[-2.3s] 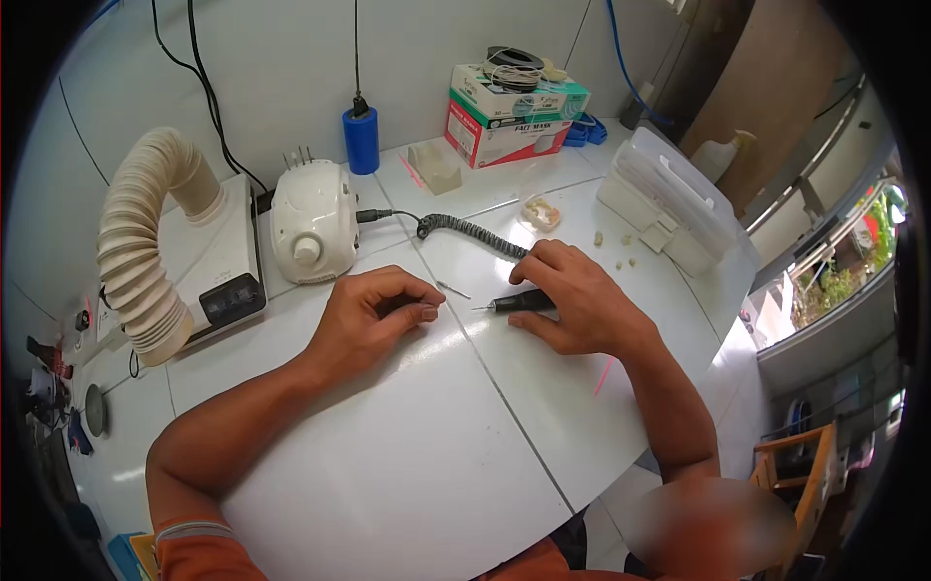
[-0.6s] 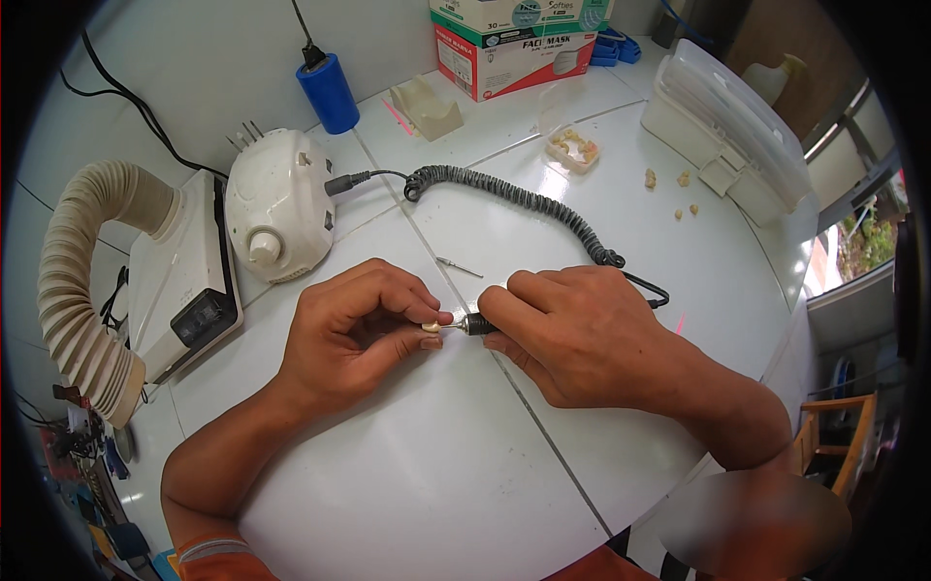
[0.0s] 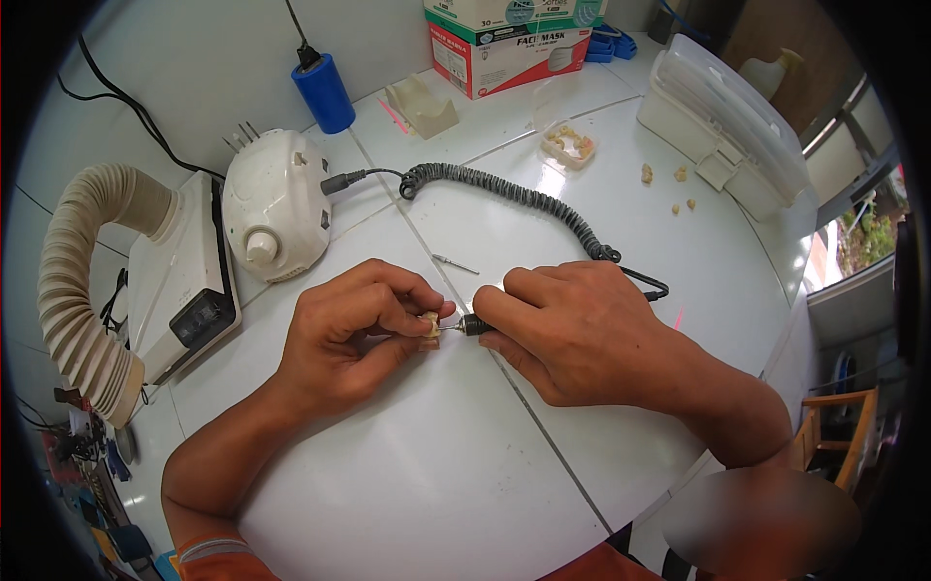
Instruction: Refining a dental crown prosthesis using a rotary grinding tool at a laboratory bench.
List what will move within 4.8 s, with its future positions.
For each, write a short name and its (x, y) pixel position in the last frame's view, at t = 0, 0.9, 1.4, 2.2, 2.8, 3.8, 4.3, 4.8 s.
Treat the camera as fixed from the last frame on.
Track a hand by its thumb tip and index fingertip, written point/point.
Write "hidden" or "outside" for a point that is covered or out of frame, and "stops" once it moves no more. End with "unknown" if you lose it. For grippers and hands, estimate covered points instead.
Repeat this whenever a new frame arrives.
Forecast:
left hand: (423, 343)/(412, 345) (421, 338)/(435, 309) (423, 336)/(436, 299) (429, 345)/(434, 313) (433, 349)/(434, 321) (425, 344)/(430, 316) (427, 344)/(428, 294) (423, 344)/(428, 299)

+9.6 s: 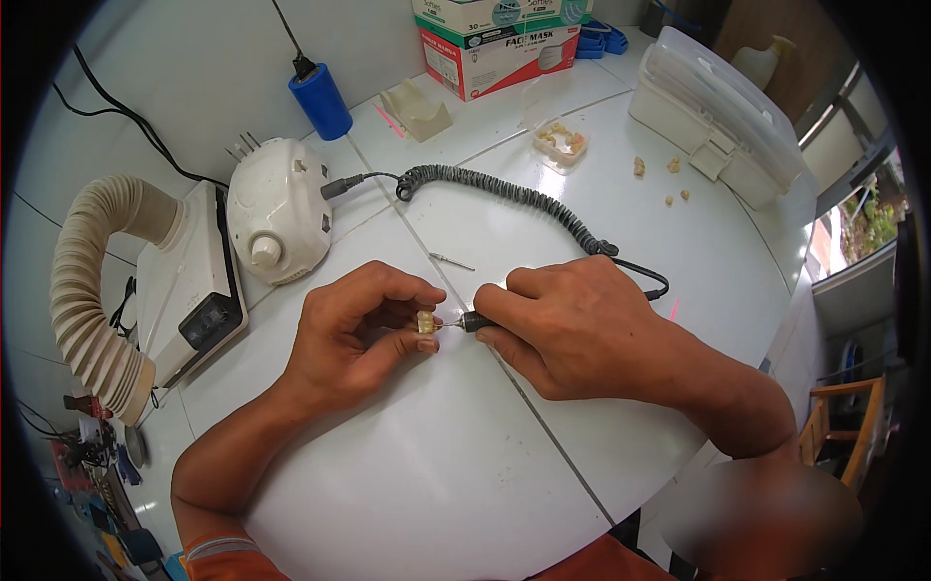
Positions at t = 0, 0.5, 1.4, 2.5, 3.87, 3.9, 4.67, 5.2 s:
ivory dental crown prosthesis: (425, 322) (423, 323) (422, 318) (425, 321) (418, 299) (418, 300) (420, 311) (419, 314)
left hand: (426, 341)/(436, 302) (424, 339)/(434, 300) (423, 337)/(431, 289) (422, 333)/(427, 292) (417, 313)/(422, 283) (418, 313)/(424, 283) (420, 321)/(420, 306) (416, 322)/(419, 311)
right hand: (491, 341)/(506, 318) (492, 341)/(506, 321) (484, 330)/(502, 313) (484, 334)/(503, 316) (483, 320)/(501, 304) (482, 321)/(500, 305) (484, 331)/(497, 312) (485, 335)/(495, 314)

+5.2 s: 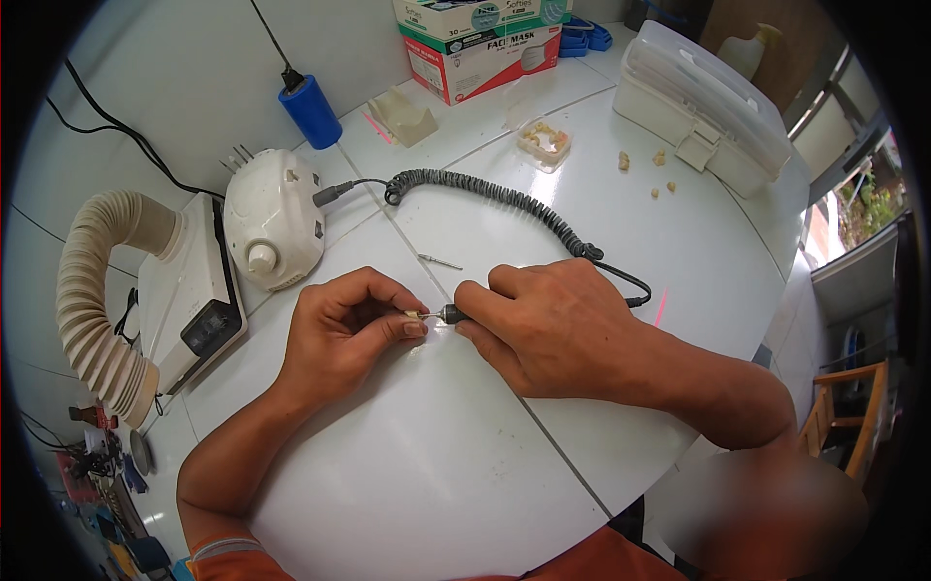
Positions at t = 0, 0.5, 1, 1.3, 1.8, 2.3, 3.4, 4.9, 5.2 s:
black rotary grinder handpiece: (452, 314) (449, 312) (452, 310) (460, 308) (451, 314) (448, 315) (457, 321) (465, 300) (462, 302)
left hand: (410, 322)/(412, 311) (412, 324)/(410, 311) (410, 317)/(412, 311) (406, 313)/(403, 301) (411, 315)/(400, 305) (410, 315)/(408, 306) (409, 316)/(414, 314) (410, 318)/(409, 284) (413, 319)/(408, 298)
right hand: (476, 332)/(486, 311) (484, 330)/(485, 312) (486, 326)/(484, 308) (483, 322)/(489, 304) (478, 329)/(484, 311) (480, 330)/(484, 314) (478, 336)/(492, 318) (481, 314)/(495, 298) (477, 317)/(489, 296)

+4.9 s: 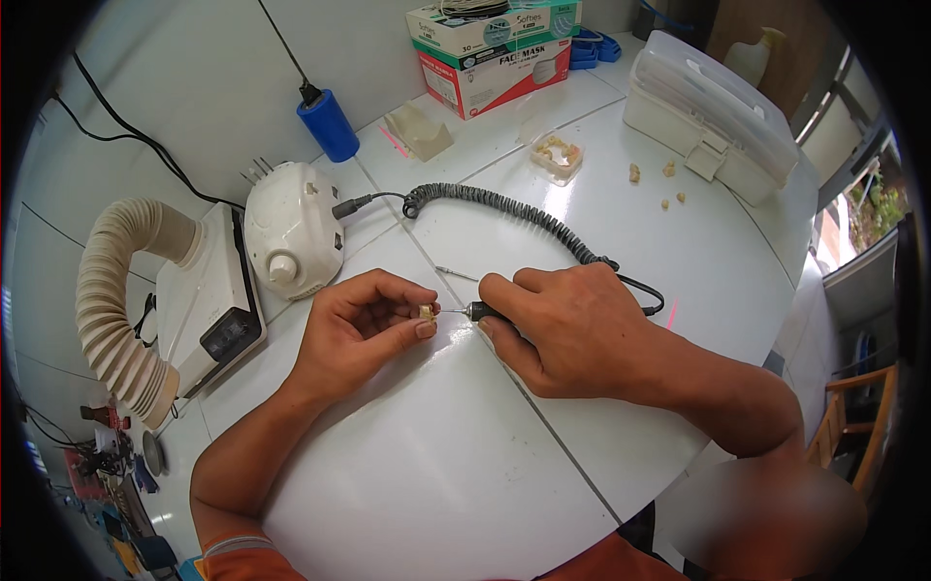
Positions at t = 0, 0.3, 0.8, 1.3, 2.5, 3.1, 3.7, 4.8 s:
black rotary grinder handpiece: (480, 311) (477, 313) (472, 321) (471, 325) (465, 334) (466, 332) (467, 329) (468, 320)
ivory dental crown prosthesis: (426, 312) (433, 315) (433, 324) stops
left hand: (426, 329)/(426, 296) (429, 329)/(424, 309) (433, 335)/(431, 318) (428, 336)/(428, 322) (428, 348)/(439, 329) (425, 342)/(425, 321) (421, 336)/(429, 319) (421, 333)/(433, 315)
right hand: (496, 325)/(509, 309) (491, 328)/(503, 307) (487, 335)/(502, 318) (484, 340)/(504, 325) (503, 347)/(502, 333) (494, 346)/(501, 329) (496, 343)/(502, 326) (489, 337)/(504, 323)

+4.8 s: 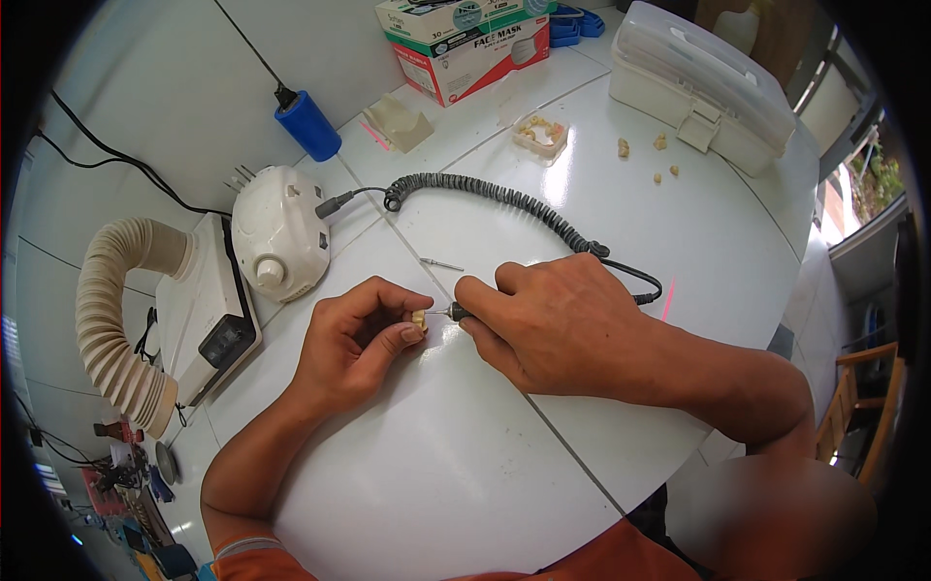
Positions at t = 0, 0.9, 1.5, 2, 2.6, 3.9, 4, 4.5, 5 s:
left hand: (412, 326)/(424, 307) (417, 329)/(427, 309) (422, 333)/(428, 307) (418, 322)/(429, 299) (412, 303)/(423, 318) stops

